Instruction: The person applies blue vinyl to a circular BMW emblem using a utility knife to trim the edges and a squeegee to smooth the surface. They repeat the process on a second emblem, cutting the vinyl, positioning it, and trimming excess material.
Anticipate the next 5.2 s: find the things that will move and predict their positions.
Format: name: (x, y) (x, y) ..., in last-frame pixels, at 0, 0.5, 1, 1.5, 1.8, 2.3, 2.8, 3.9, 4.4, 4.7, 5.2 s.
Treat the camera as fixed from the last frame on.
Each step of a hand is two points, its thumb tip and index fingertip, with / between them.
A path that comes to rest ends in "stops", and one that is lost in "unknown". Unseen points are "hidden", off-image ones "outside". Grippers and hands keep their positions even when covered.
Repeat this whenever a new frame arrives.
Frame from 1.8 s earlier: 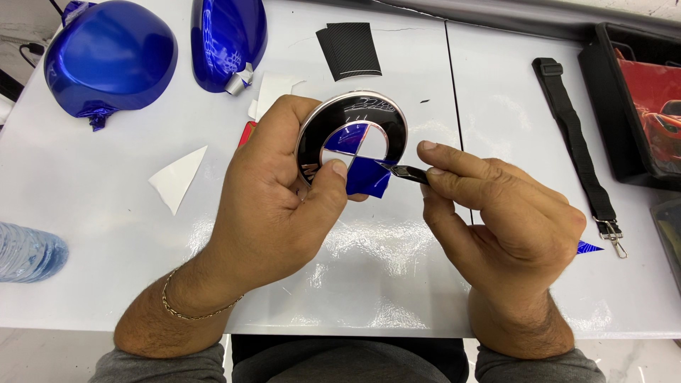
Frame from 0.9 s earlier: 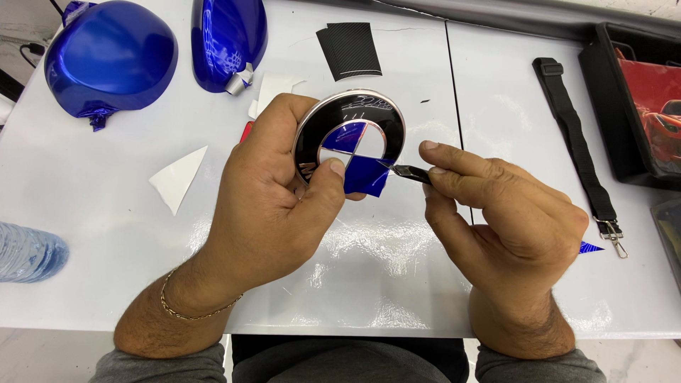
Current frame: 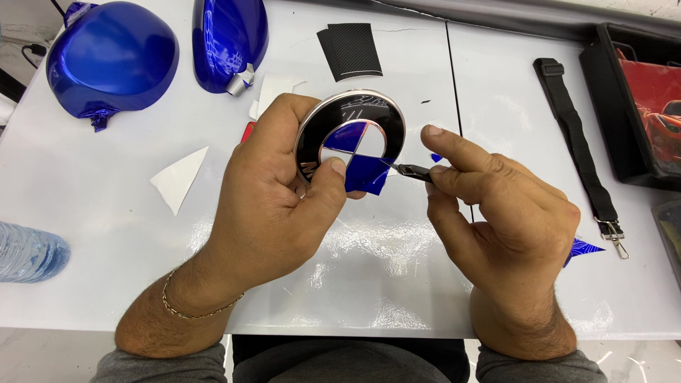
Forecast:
large BMW emblem with blue vinyl: (350, 144) (353, 145) (355, 146) (353, 141) (369, 128) (383, 142) (382, 144) (385, 138) (388, 138) (387, 127) (382, 118)
black and red utility knife: (421, 174) (422, 174) (423, 173) (427, 174) (468, 172) (459, 162) (454, 160) (438, 161) (429, 165) (423, 169) (447, 172)
left hand: (340, 161)/(345, 128) (341, 161)/(348, 131) (343, 162)/(347, 136) (342, 157)/(347, 129) (364, 150)/(357, 121) (370, 165)/(369, 138) (368, 167)/(368, 137) (372, 155)/(373, 134) (379, 155)/(386, 116) (378, 145)/(385, 112) (374, 147)/(377, 124)
right hand: (437, 174)/(440, 187) (443, 176)/(442, 191) (447, 178)/(443, 191) (441, 175)/(442, 188) (406, 161)/(410, 127) (405, 154)/(402, 140) (398, 150)/(398, 134) (397, 169)/(398, 140) (389, 172)/(402, 142) (376, 169)/(399, 125) (385, 164)/(421, 86)

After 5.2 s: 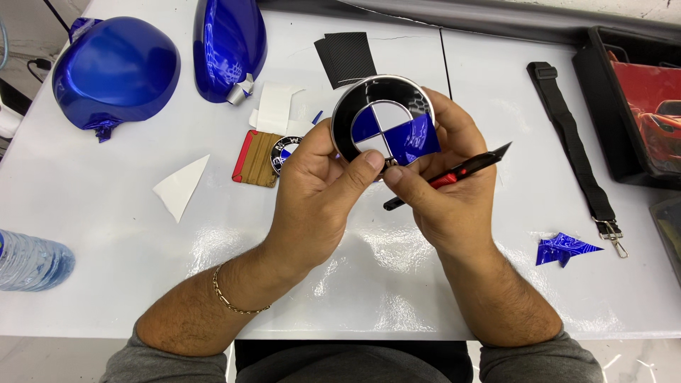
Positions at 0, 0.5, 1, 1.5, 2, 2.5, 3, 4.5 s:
large BMW emblem with blue vinyl: (383, 127) (380, 166) (383, 175) (384, 179) (357, 173) (347, 175) (359, 185) (358, 205)
black and red utility knife: (447, 178) (469, 167) (451, 162) (456, 149) (440, 109) (532, 120) (484, 201) (501, 219)
left hand: (376, 155)/(379, 133) (387, 162)/(381, 151) (390, 172)/(386, 166) (395, 174)/(398, 161) (362, 152)/(348, 170) (352, 154)/(331, 175) (359, 171)/(354, 177) (354, 191)/(355, 198)
right hand: (387, 171)/(419, 95) (411, 156)/(412, 126) (399, 163)/(408, 164) (494, 98)/(414, 109) (426, 104)/(415, 107) (540, 106)/(542, 97) (484, 213)/(475, 158) (431, 204)/(449, 193)

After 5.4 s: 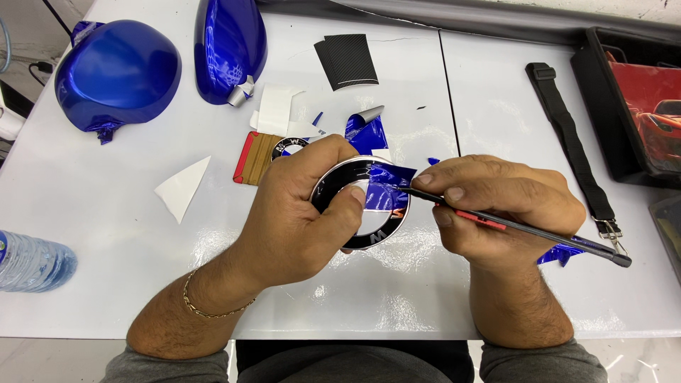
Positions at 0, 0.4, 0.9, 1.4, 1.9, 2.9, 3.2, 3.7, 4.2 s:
large BMW emblem with blue vinyl: (361, 203) (361, 195) (366, 187) (367, 203) (361, 207) (362, 211) stops
black and red utility knife: (502, 222) (499, 211) (500, 203) (482, 217) (456, 225) stops
left hand: (359, 188)/(354, 195) (359, 177)/(357, 186) (366, 173)/(365, 180) (367, 191)/(366, 191) (358, 202)/(364, 203) (357, 203)/(364, 205) (348, 199)/(355, 202) stops
right hand: (433, 202)/(454, 195) (429, 194)/(447, 184) (427, 183)/(447, 179) (420, 194)/(433, 197) (401, 203)/(411, 209) (404, 208)/(417, 216) (406, 209)/(418, 215) (402, 215)/(412, 216) (401, 214)/(412, 214)

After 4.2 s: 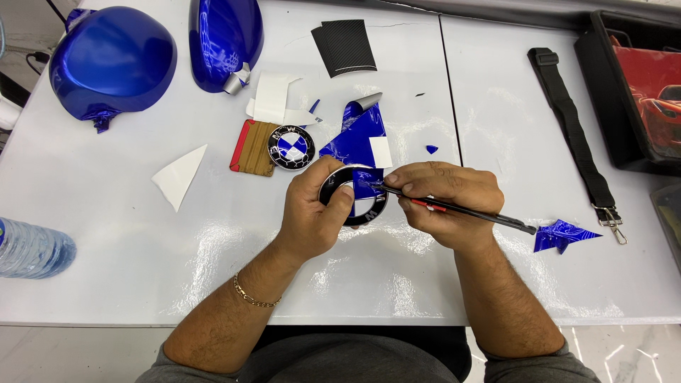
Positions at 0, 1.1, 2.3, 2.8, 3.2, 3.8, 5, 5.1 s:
left hand: (344, 186)/(350, 188) (344, 187)/(350, 191) (341, 183)/(347, 187) (353, 189)/(357, 193) (358, 187)/(362, 193) stops

